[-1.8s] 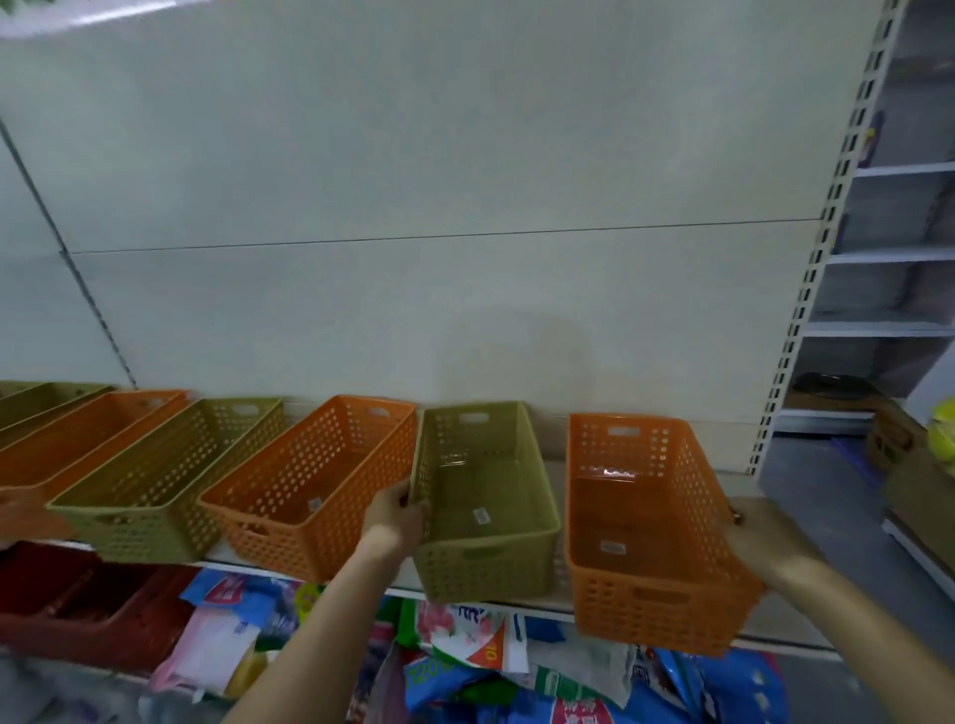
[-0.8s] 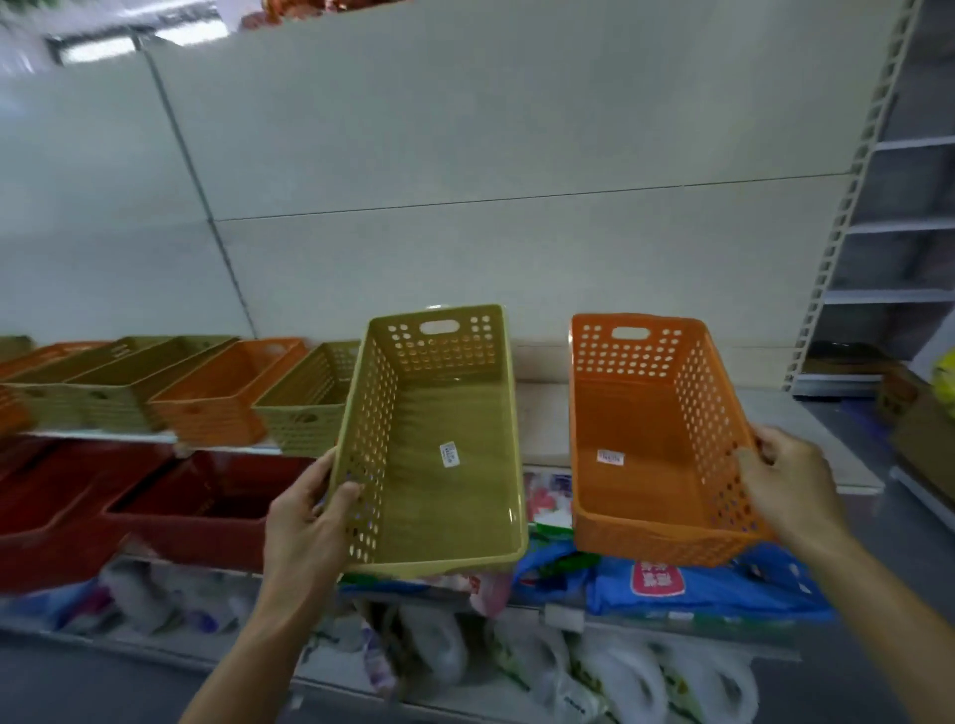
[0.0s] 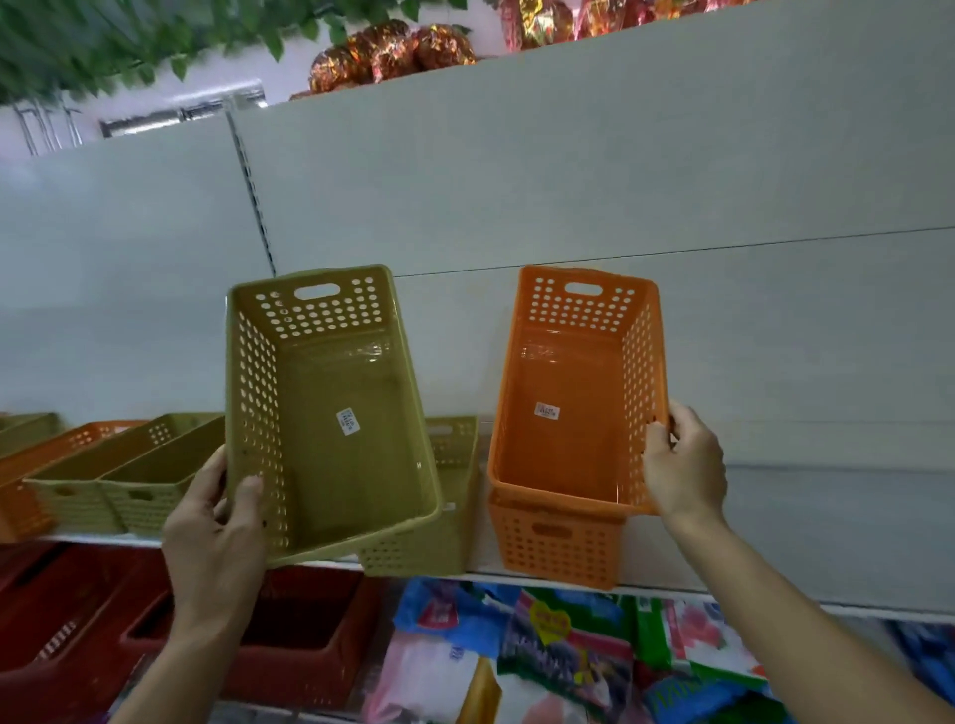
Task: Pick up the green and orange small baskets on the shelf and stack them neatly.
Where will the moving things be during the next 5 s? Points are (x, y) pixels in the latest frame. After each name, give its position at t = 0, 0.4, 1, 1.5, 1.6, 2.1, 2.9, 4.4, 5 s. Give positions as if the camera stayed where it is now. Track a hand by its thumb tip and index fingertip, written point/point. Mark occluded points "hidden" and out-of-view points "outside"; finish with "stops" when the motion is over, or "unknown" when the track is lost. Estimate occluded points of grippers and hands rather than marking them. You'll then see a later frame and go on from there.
green small basket: (328, 415) (341, 385) (413, 415) (427, 466) (423, 462) (423, 504) stops
orange small basket: (577, 391) (588, 439) (617, 479) stops
green small basket: (169, 481) (169, 481) (169, 481) (169, 481) (169, 481) (169, 481) (230, 497) (390, 388) (450, 428)
orange small basket: (299, 473) (299, 473) (299, 473) (299, 473) (299, 473) (299, 473) (304, 483) (500, 391) (591, 371)
left hand: (255, 473)/(242, 434) (273, 427)/(269, 397) (343, 436)/(348, 410) (361, 470)/(372, 452) (357, 468)/(369, 456) (253, 489)/(261, 471) (135, 485)/(134, 471) (226, 452)/(229, 418) (344, 448)/(349, 417)
right hand: (666, 417)/(650, 413) (629, 444)/(627, 463) (394, 499)/(392, 477) (404, 495)/(417, 507) (401, 490)/(417, 506) (297, 476)/(302, 457) (313, 473)/(329, 461) (594, 435)/(604, 389) (665, 407)/(676, 378)

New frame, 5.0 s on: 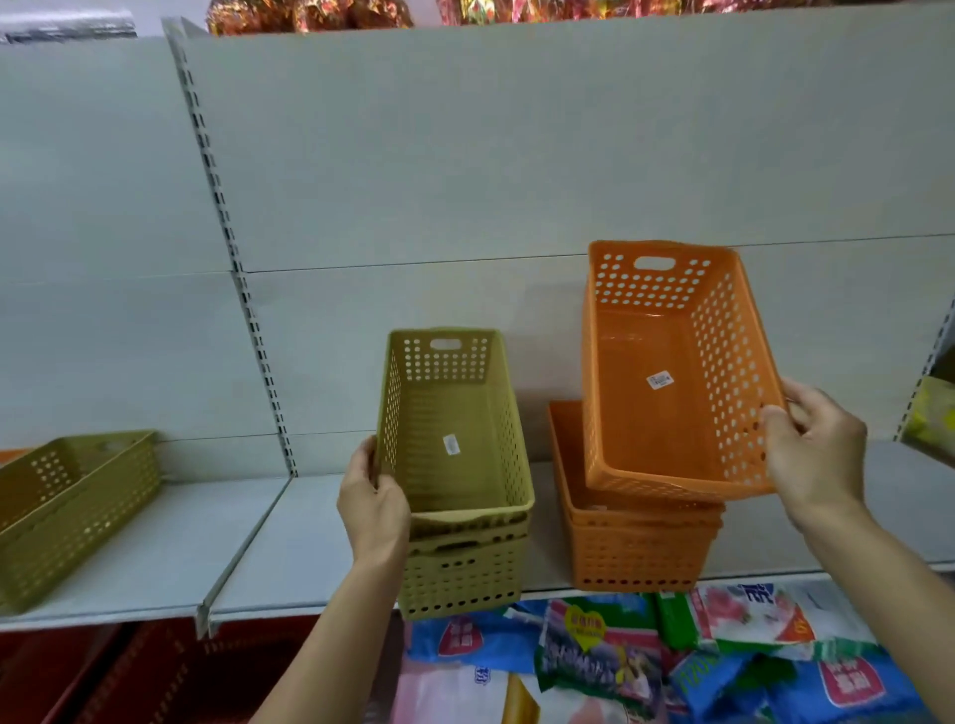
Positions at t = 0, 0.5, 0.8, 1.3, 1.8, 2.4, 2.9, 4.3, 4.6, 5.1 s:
green small basket: (452, 433) (441, 456) (435, 453) (436, 474) (444, 453) stops
orange small basket: (679, 370) (629, 437) (638, 447) (640, 455) (647, 468) stops
green small basket: (67, 511) (67, 511) (67, 511) (67, 511) (67, 511) (67, 511) (67, 511) outside outside (368, 484)
orange small basket: (10, 457) (10, 457) (10, 457) (10, 457) (10, 457) (10, 457) (10, 457) outside (130, 566) (228, 469)
left hand: (382, 471)/(381, 433) (374, 501)/(388, 455) (502, 518)/(481, 493) (497, 520)/(492, 524) (435, 613)/(415, 558) outside outside outside outside (28, 511)/(50, 472)
right hand: (773, 405)/(771, 376) (691, 439)/(685, 426) (612, 495)/(600, 466) (615, 512)/(599, 484) (503, 605)/(491, 553) outside outside/(1, 495) outside outside (420, 535)/(427, 464)

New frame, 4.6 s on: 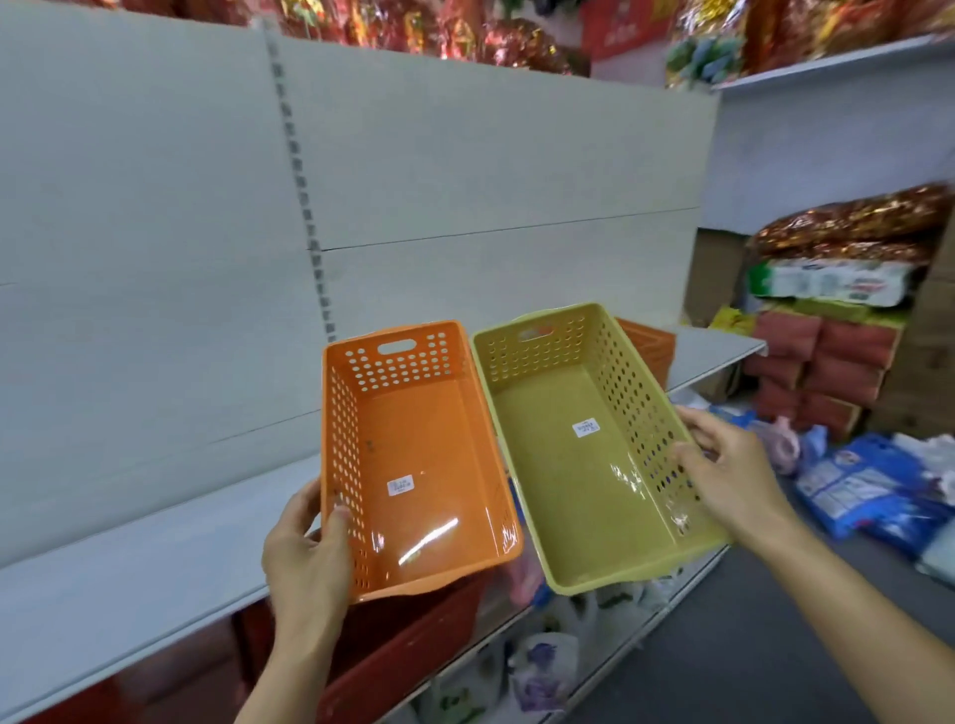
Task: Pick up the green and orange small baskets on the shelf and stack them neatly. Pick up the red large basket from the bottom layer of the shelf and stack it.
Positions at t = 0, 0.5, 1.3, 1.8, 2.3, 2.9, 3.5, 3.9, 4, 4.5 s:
green small basket: (597, 445) (607, 329) (546, 317) (550, 346) (637, 332) (567, 346) (534, 357) (516, 355) stops
orange small basket: (416, 460) (439, 385) (400, 353) (441, 311) (565, 261) (599, 310) (605, 333) (597, 328) stops
left hand: (342, 503)/(340, 468) (406, 406)/(391, 384) (403, 367)/(381, 355) (467, 326)/(445, 313) (597, 277)/(587, 263) (601, 355)/(597, 355) (601, 356)/(583, 346) (583, 417)/(555, 403) (552, 456)/(520, 443) outside
right hand: (678, 450)/(659, 411) (672, 323)/(660, 297) (590, 308)/(577, 299) (580, 325)/(564, 324) (658, 308)/(639, 304) (653, 314)/(642, 314) (652, 336)/(628, 331) (603, 415)/(579, 401) (574, 446)/(549, 434) (248, 707)/(215, 688)

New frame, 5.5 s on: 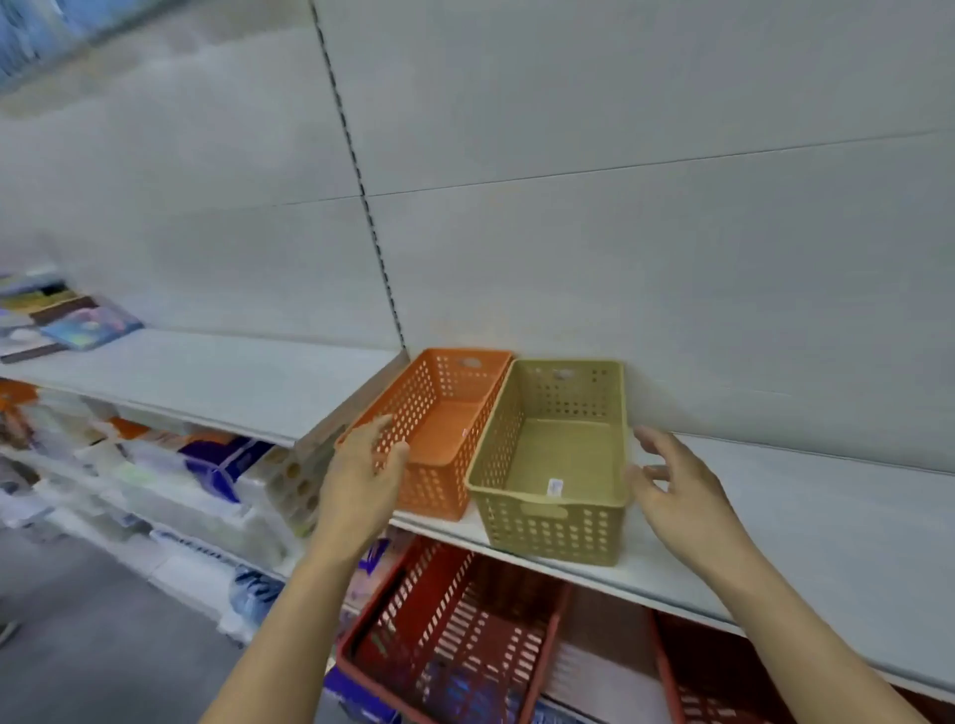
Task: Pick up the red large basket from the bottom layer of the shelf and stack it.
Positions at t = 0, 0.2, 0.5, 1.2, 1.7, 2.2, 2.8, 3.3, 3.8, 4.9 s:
green small basket: (554, 455) (561, 457) (575, 463) outside hidden hidden hidden hidden outside outside
orange small basket: (433, 427) (430, 428) (439, 432) (737, 491) hidden hidden hidden hidden hidden hidden
left hand: (400, 441)/(393, 417) (379, 411)/(365, 389) (379, 418)/(388, 398) (638, 500)/(654, 456) outside unknown
right hand: (622, 467)/(625, 427) (593, 451)/(609, 419) (604, 450)/(611, 427) outside unknown

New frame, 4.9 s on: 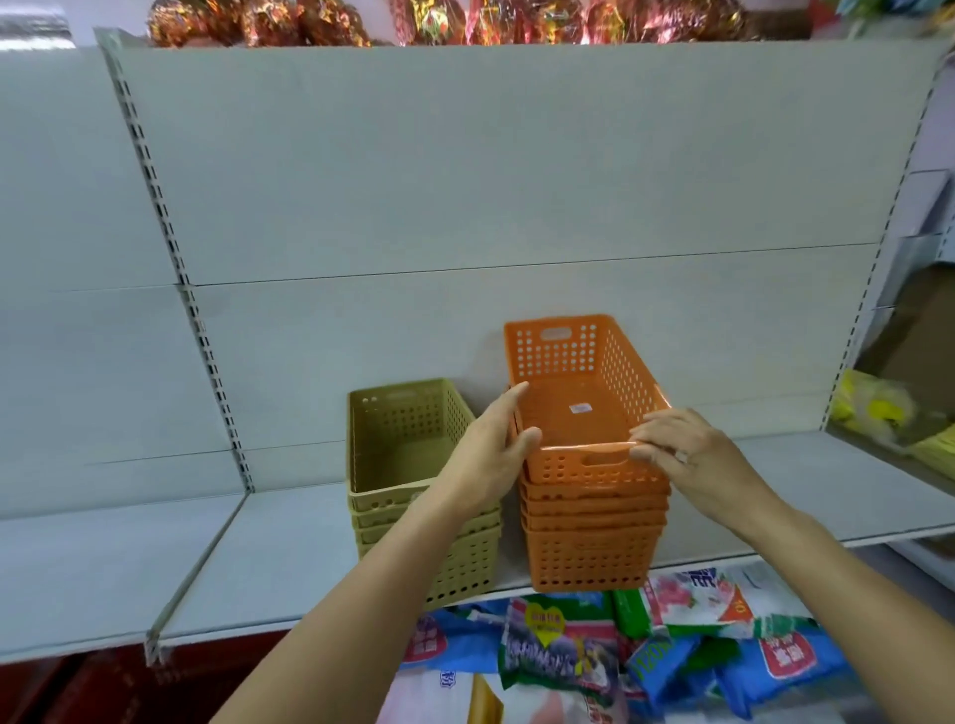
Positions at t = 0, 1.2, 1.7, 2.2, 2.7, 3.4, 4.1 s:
orange small basket: (582, 403) (484, 441) hidden hidden hidden hidden hidden
red large shopping basket: (201, 679) (201, 679) (201, 679) (194, 716) outside outside outside
left hand: (538, 427)/(525, 379) outside/(205, 718) outside outside outside outside outside
right hand: (633, 451)/(630, 448) outside/(305, 689) outside outside outside outside outside

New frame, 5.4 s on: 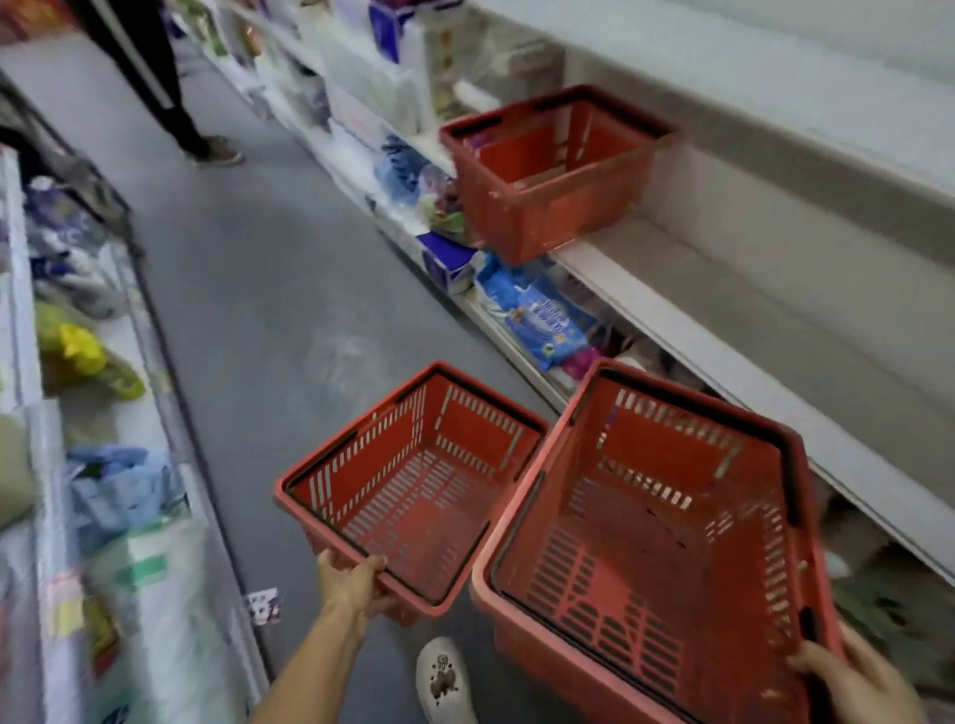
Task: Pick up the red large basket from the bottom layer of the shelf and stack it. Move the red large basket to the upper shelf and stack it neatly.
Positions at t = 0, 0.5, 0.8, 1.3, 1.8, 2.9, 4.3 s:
red large shopping basket: hidden hidden hidden (407, 472) (402, 504) (427, 486) (427, 486)
red large shopping basket: (555, 167) (555, 167) (555, 167) (555, 167) (555, 167) (555, 167) (491, 228)

